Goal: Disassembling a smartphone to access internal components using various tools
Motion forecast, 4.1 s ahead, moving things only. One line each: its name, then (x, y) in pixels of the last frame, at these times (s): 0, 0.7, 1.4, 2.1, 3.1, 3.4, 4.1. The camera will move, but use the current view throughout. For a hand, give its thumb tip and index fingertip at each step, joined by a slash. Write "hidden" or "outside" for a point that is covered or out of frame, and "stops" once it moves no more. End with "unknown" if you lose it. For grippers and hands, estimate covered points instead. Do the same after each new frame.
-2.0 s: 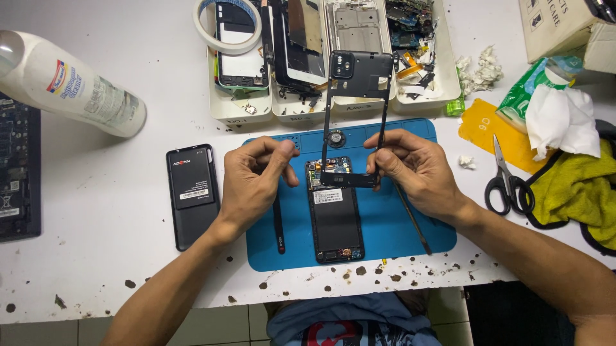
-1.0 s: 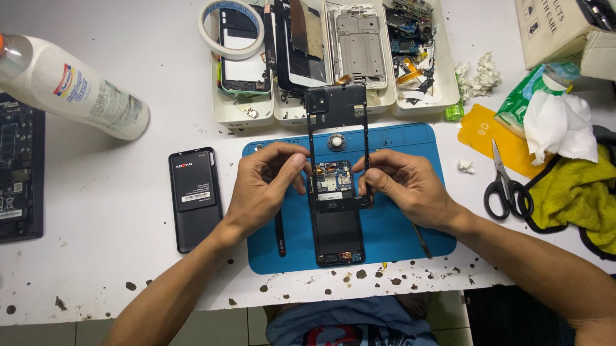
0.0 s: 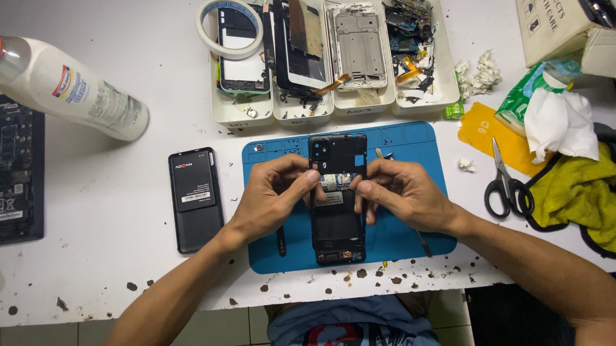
black plastic phone midframe: (339, 192) (340, 198) (345, 205) (350, 207) (310, 196) (311, 196) (189, 182)
left hand: (316, 173)/(327, 173) (320, 181)/(328, 184) (324, 190)/(332, 190) (314, 179)/(319, 155) (294, 163)/(341, 162) (293, 165)/(334, 159) (212, 171)/(172, 138)
right hand: (362, 186)/(349, 189) (368, 181)/(355, 185) (378, 170)/(369, 173) (381, 170)/(371, 173) (380, 177)/(356, 168) (401, 163)/(373, 162) (392, 163)/(373, 163)

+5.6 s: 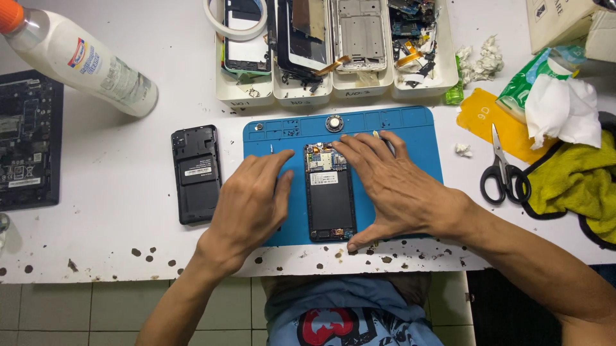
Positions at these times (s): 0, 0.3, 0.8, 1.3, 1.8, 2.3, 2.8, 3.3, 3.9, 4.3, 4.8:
opened smartphone body with exposed circuit board: (329, 192) (330, 192) (330, 192) (341, 188) (350, 175) (346, 179) (346, 178) (342, 178) (341, 181) (336, 182) (336, 169)
left hand: (290, 176)/(290, 151) (308, 182)/(307, 143) (301, 172)/(296, 134) (331, 192)/(336, 138) (349, 196)/(346, 123) (340, 202)/(341, 123) (336, 199)/(341, 122) (335, 197)/(339, 129) (335, 198)/(336, 127) (328, 196)/(337, 123) (329, 200)/(329, 124)
right hand: (349, 257)/(333, 146) (347, 253)/(332, 155) (347, 252)/(333, 149) (346, 241)/(348, 126) (348, 235)/(363, 116) (346, 241)/(357, 125) (339, 227)/(365, 137) (338, 226)/(361, 139) (339, 228)/(363, 141) (340, 232)/(360, 142) (340, 221)/(343, 125)

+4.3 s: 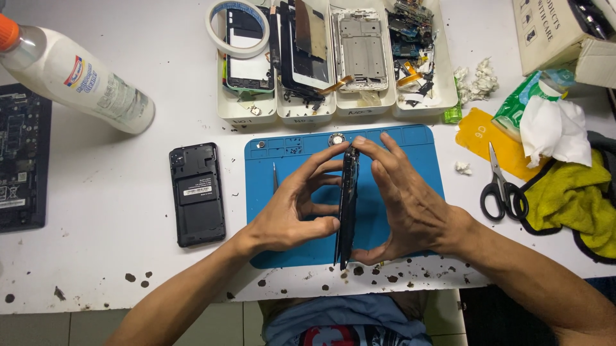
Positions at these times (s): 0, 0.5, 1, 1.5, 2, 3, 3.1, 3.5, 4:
opened smartphone body with exposed circuit board: (347, 206) (348, 194) (350, 194) (348, 196) (345, 194) (324, 181) (321, 185) (321, 195) (345, 218)
left hand: (339, 221)/(346, 146) (341, 225)/(342, 150) (341, 218)/(332, 140) (343, 211)/(330, 138) (339, 205)/(329, 138) (326, 193)/(324, 141) (338, 203)/(322, 145) (340, 212)/(328, 152) (359, 244)/(368, 165)
right hand: (347, 253)/(376, 170) (350, 244)/(353, 148) (354, 236)/(349, 151) (354, 230)/(348, 151) (352, 221)/(346, 150) (362, 196)/(360, 150) (363, 201)/(357, 158) (360, 222)/(350, 179) (359, 215)/(359, 163)

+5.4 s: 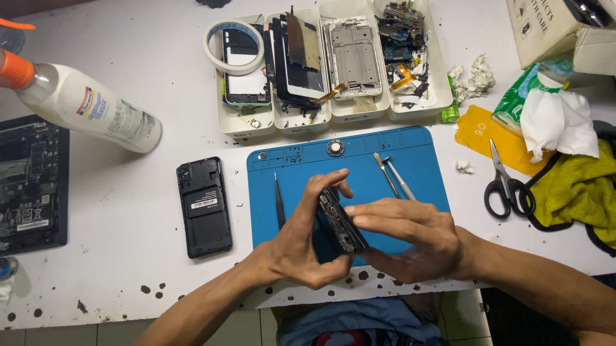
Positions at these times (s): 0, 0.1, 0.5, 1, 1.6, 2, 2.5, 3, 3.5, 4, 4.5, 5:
opened smartphone body with exposed circuit board: (338, 227) (337, 227) (337, 226) (338, 213) (340, 198) (339, 199) (346, 204) (355, 209) (358, 209) (359, 209) (357, 208) (343, 206)
left hand: (345, 253)/(346, 172) (345, 252)/(347, 174) (340, 253)/(348, 177) (358, 235)/(334, 166) (329, 202)/(343, 162) (320, 196)/(350, 163) (345, 211)/(338, 151) (360, 234)/(342, 155) (357, 230)/(341, 155) (360, 228)/(342, 153) (357, 230)/(343, 156) (326, 220)/(343, 161)
right hand: (360, 247)/(359, 219) (359, 245)/(358, 221) (359, 244)/(358, 220) (372, 218)/(361, 194) (367, 172)/(364, 137) (372, 168)/(363, 137) (355, 202)/(354, 140) (353, 219)/(353, 144) (359, 218)/(353, 146) (358, 220)/(349, 146) (355, 220)/(348, 146) (357, 197)/(365, 144)

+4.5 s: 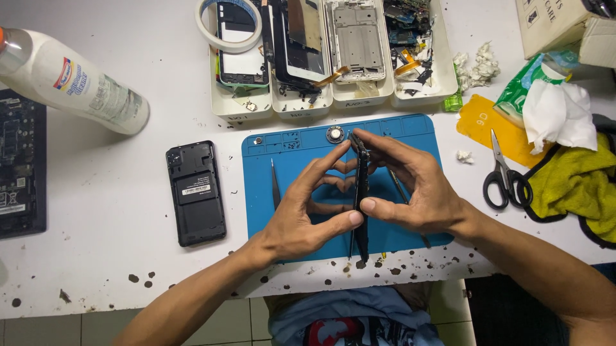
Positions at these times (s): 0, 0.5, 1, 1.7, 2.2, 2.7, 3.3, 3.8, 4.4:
opened smartphone body with exposed circuit board: (361, 198) (345, 195) (338, 188) (334, 193) (335, 197) (336, 197) (335, 196) (338, 193) (339, 191)
left hand: (360, 220)/(346, 143) (327, 210)/(345, 148) (310, 195)/(349, 165) (325, 205)/(348, 178) (334, 212)/(352, 188) (340, 219)/(352, 188) (340, 206)/(347, 180) (357, 201)/(359, 177) (351, 203)/(353, 156)
right hand: (358, 210)/(353, 133) (360, 187)/(370, 131) (365, 177)/(373, 138) (362, 182)/(370, 145) (364, 192)/(372, 154) (361, 184)/(366, 146) (361, 182)/(364, 144) (363, 174)/(359, 135) (364, 160)/(360, 128)

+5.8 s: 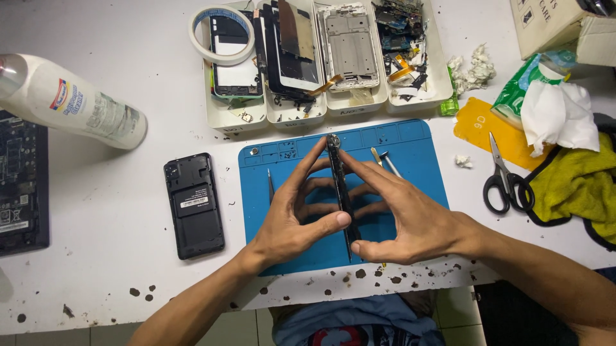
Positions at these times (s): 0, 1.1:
opened smartphone body with exposed circuit board: (345, 199) (323, 186)
left hand: (348, 217)/(324, 139) (316, 202)/(328, 150)
right hand: (354, 246)/(340, 151) (346, 215)/(343, 148)

